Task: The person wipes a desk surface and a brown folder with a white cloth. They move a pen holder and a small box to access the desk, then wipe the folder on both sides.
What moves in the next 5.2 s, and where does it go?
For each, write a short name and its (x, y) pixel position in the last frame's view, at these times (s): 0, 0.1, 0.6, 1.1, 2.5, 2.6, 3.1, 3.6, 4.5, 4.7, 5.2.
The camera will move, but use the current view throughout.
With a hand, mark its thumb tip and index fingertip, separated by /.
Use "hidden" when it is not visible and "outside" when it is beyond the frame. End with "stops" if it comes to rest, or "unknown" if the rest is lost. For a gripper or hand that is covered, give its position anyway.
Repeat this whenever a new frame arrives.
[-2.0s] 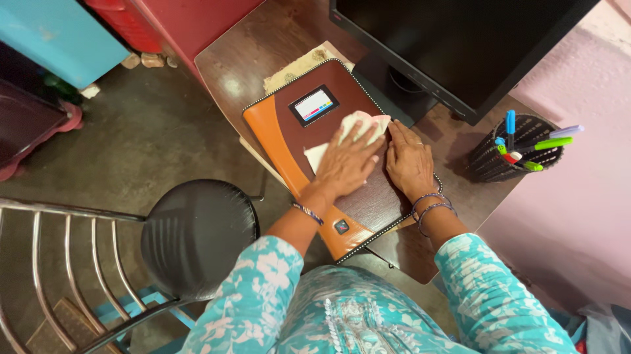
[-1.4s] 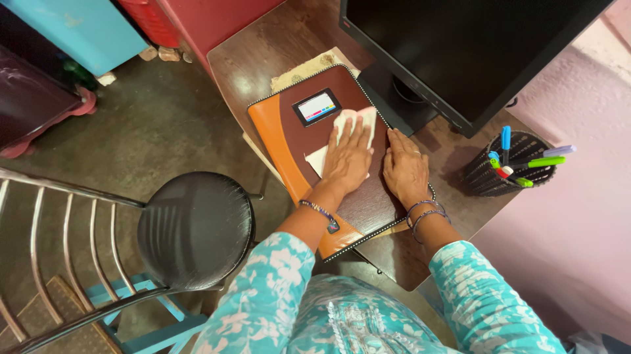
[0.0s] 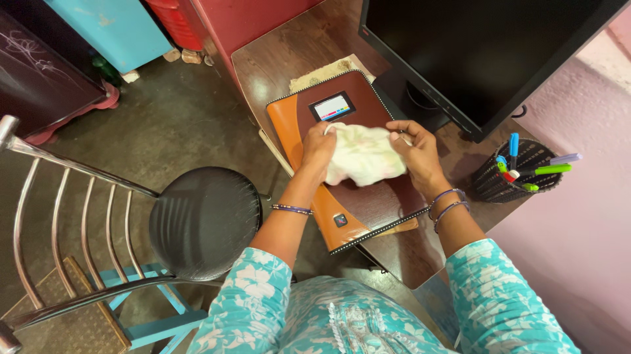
white cloth: (365, 154) (361, 152) (353, 157) (347, 150) (333, 150) (331, 147) (322, 118) (336, 98) (345, 95) (355, 87) (362, 98)
left hand: (334, 128)/(339, 128) (336, 123)/(340, 120) (362, 161)/(361, 134) (363, 157)/(346, 129) (351, 154)/(329, 129) (348, 150)/(325, 126) (333, 118)/(312, 99) (352, 97)/(328, 77) (361, 97)/(338, 75) (371, 88)/(352, 65) (380, 114)/(381, 85)
right hand: (390, 135)/(387, 127) (393, 134)/(391, 124) (385, 155)/(381, 147) (385, 159)/(388, 143) (368, 148)/(377, 130) (366, 147)/(375, 128) (366, 132)/(371, 117) (362, 125)/(375, 105) (360, 120)/(372, 105) (360, 121)/(374, 104) (374, 113)/(392, 98)

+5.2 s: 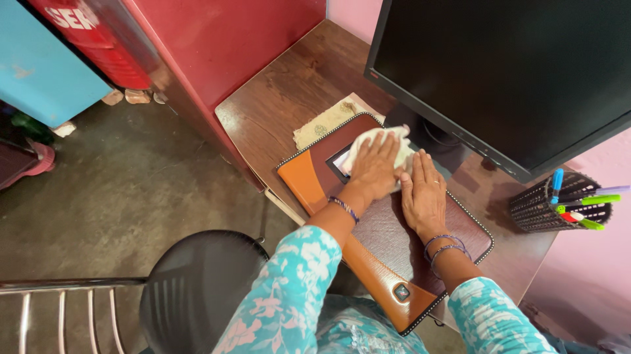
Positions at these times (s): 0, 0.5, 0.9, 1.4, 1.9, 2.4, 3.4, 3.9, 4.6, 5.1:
white cloth: (378, 152) (379, 147) (357, 148) (331, 168) (327, 190) (346, 203) (357, 211) (370, 227) (402, 188) (423, 221)
left hand: (402, 168)/(396, 137) (395, 148)/(383, 121) (368, 151)/(349, 128) (343, 164)/(316, 146) (341, 186)/(303, 176) (361, 201)/(321, 188) (373, 212)/(338, 195) (390, 229)/(353, 210) (423, 191)/(390, 168) (455, 223)/(430, 195)
right hand: (404, 174)/(417, 154) (400, 178)/(413, 155) (397, 179)/(412, 158) (401, 179)/(415, 159) (397, 190)/(409, 162) (405, 200)/(413, 172) (415, 207)/(421, 180) (424, 218)/(431, 188) (453, 205)/(445, 181) (457, 204)/(445, 187)

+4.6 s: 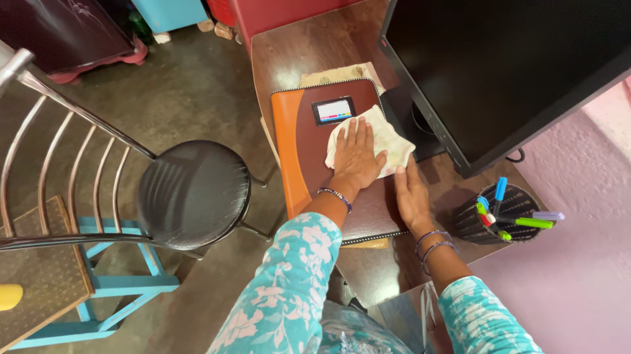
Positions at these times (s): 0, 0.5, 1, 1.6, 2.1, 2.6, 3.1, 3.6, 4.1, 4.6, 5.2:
white cloth: (370, 144) (373, 176) (369, 196) (328, 192) (328, 226) (366, 240) (390, 244) (376, 249) (377, 216) (372, 215) (372, 191)
left hand: (385, 152)/(367, 123) (399, 188)/(390, 158) (390, 205)/(385, 173) (341, 199)/(323, 170) (344, 237)/(329, 205) (381, 254)/(381, 221) (403, 259)/(415, 228) (394, 262)/(404, 232) (396, 212)/(394, 187) (395, 218)/(385, 189) (392, 183)/(381, 156)
right hand: (400, 167)/(410, 152) (405, 169)/(409, 159) (393, 188)/(396, 176) (382, 207)/(395, 190) (394, 212)/(398, 203) (430, 205)/(410, 201) (432, 195)/(410, 194) (422, 196)/(402, 197) (419, 198)/(407, 191) (413, 197)/(399, 194) (401, 203)/(402, 193)

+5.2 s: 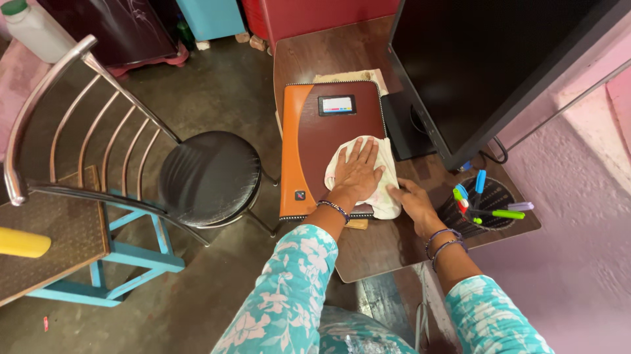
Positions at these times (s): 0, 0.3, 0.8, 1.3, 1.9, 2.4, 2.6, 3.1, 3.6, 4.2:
white cloth: (364, 175) (363, 175) (361, 186) (356, 188) (350, 175) (347, 171) (351, 166) (323, 140) (361, 160) (333, 163)
left hand: (382, 167)/(375, 143) (381, 172)/(376, 146) (384, 190)/(380, 163) (373, 185)/(361, 158) (365, 171)/(352, 148) (371, 177)/(365, 150) (372, 168)/(367, 142) (335, 136)/(323, 115) (379, 164)/(369, 137) (343, 160)/(329, 139)
right hand: (390, 188)/(394, 182) (392, 185)/(395, 181) (393, 190)/(398, 195) (395, 189)/(391, 193) (392, 171)/(392, 189) (382, 180)/(391, 159) (388, 176)/(390, 157) (391, 173)/(392, 156) (389, 173)/(391, 159) (390, 172)/(391, 154)

